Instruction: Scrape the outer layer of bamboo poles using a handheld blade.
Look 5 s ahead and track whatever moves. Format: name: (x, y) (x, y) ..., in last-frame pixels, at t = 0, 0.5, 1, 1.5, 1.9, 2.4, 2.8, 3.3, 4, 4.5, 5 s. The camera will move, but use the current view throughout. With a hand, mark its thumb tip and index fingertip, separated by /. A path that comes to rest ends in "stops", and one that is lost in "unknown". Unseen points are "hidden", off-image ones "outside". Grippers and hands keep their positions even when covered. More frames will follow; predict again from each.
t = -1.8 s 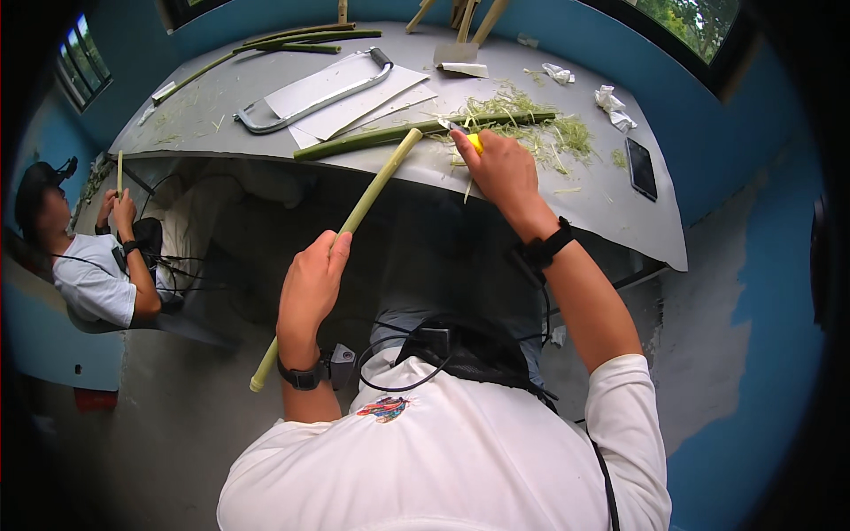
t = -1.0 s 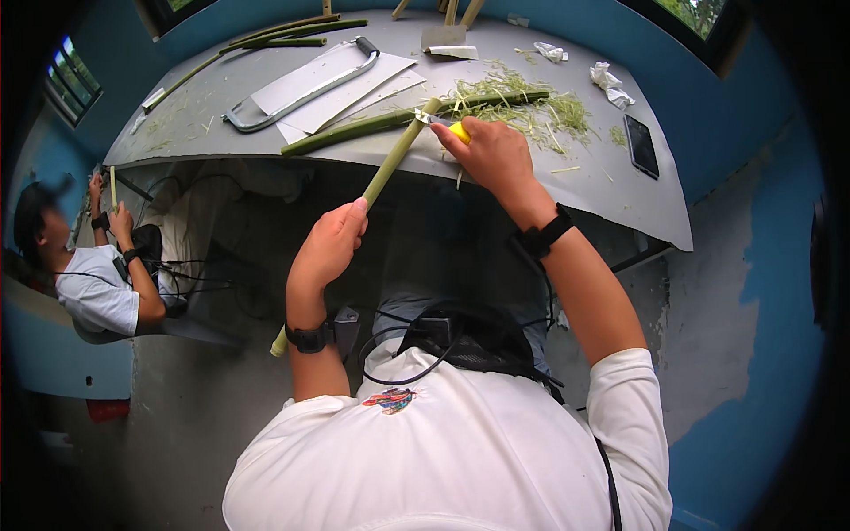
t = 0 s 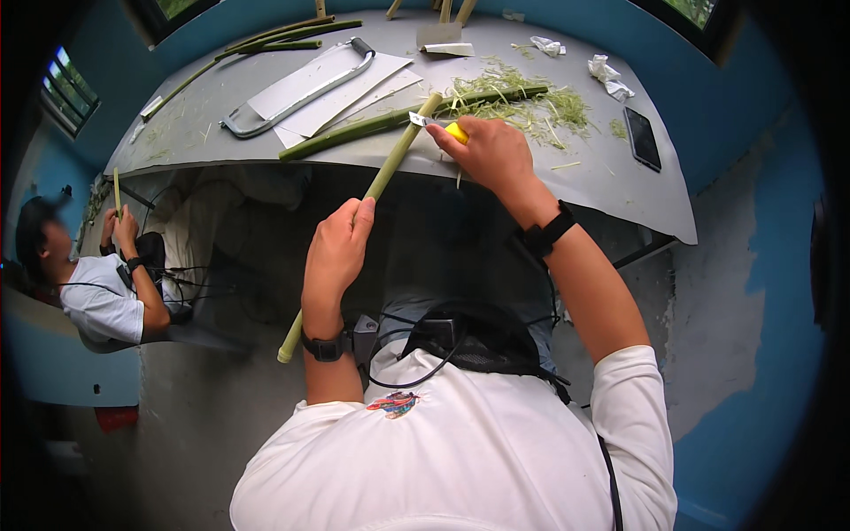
pale green scraped bamboo pole: (364, 208) (342, 233) (359, 214) (367, 192) (377, 166) (387, 177) (378, 186) (371, 196) (348, 216) (367, 189) (367, 192)
yellow-handled utility knife: (452, 129) (465, 121) (471, 118) (489, 104) (514, 87) (535, 78) (453, 147) (448, 140) stops
left hand: (370, 201)/(357, 228) (342, 239)/(341, 256) (357, 226)/(360, 230) (367, 211)/(354, 204) (381, 178)/(363, 167) (385, 171)/(377, 198) (389, 161)/(380, 191) (395, 159)/(382, 191) (354, 198)/(342, 234) (385, 164)/(368, 195) (388, 167)/(369, 197)
right hand: (430, 132)/(467, 145) (443, 119)/(476, 137) (447, 116)/(478, 135) (470, 99)/(491, 122) (481, 89)/(499, 106) (514, 67)/(537, 101) (428, 153)/(472, 160) (425, 143)/(469, 159) (433, 133)/(476, 149) (429, 141)/(471, 155) (428, 137)/(469, 152)

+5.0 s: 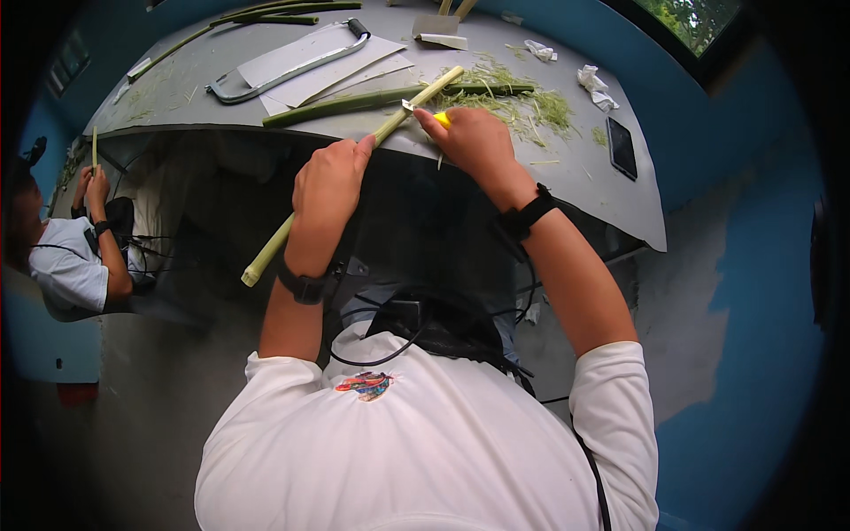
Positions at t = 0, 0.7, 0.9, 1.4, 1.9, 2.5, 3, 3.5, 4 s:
pale green scraped bamboo pole: (349, 162) (360, 147) (356, 150) (349, 165) (336, 158) (343, 146) (338, 147) (333, 155) (332, 155)
yellow-handled utility knife: (440, 118) (442, 116) (435, 122) (437, 116) (448, 108) (425, 117) (420, 116) (432, 104) (423, 110)
left hand: (374, 139)/(350, 168) (373, 139)/(348, 167) (377, 125)/(355, 158) (371, 129)/(353, 166) (351, 137)/(332, 168) (356, 124)/(339, 154) (351, 120)/(335, 159) (342, 128)/(328, 170) (344, 126)/(330, 172)
right hand: (417, 116)/(453, 136) (420, 113)/(455, 138) (411, 124)/(453, 139) (414, 111)/(451, 131) (427, 104)/(461, 127) (402, 122)/(440, 131) (398, 116)/(435, 132) (410, 101)/(444, 122) (400, 108)/(438, 130)

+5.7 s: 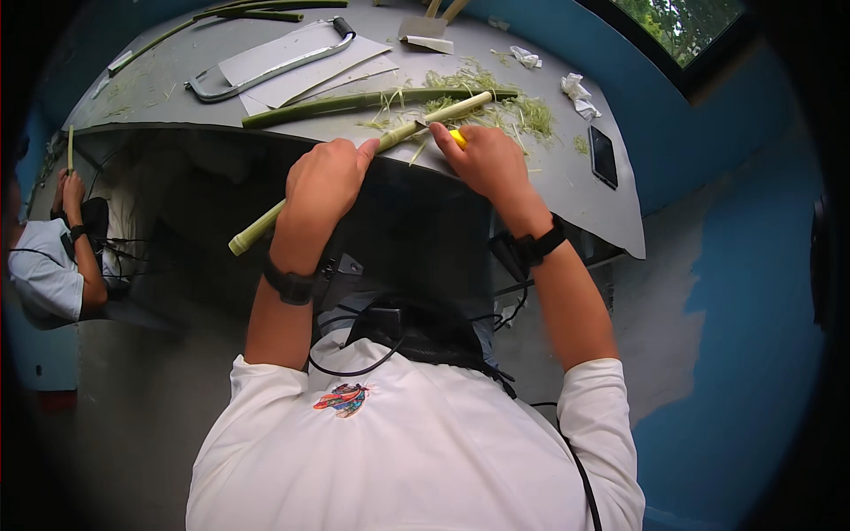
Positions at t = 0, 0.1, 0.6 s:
pale green scraped bamboo pole: (360, 157) (356, 156) (334, 170)
left hand: (375, 142)/(346, 174) (375, 139)/(344, 173) (347, 156)/(318, 198)

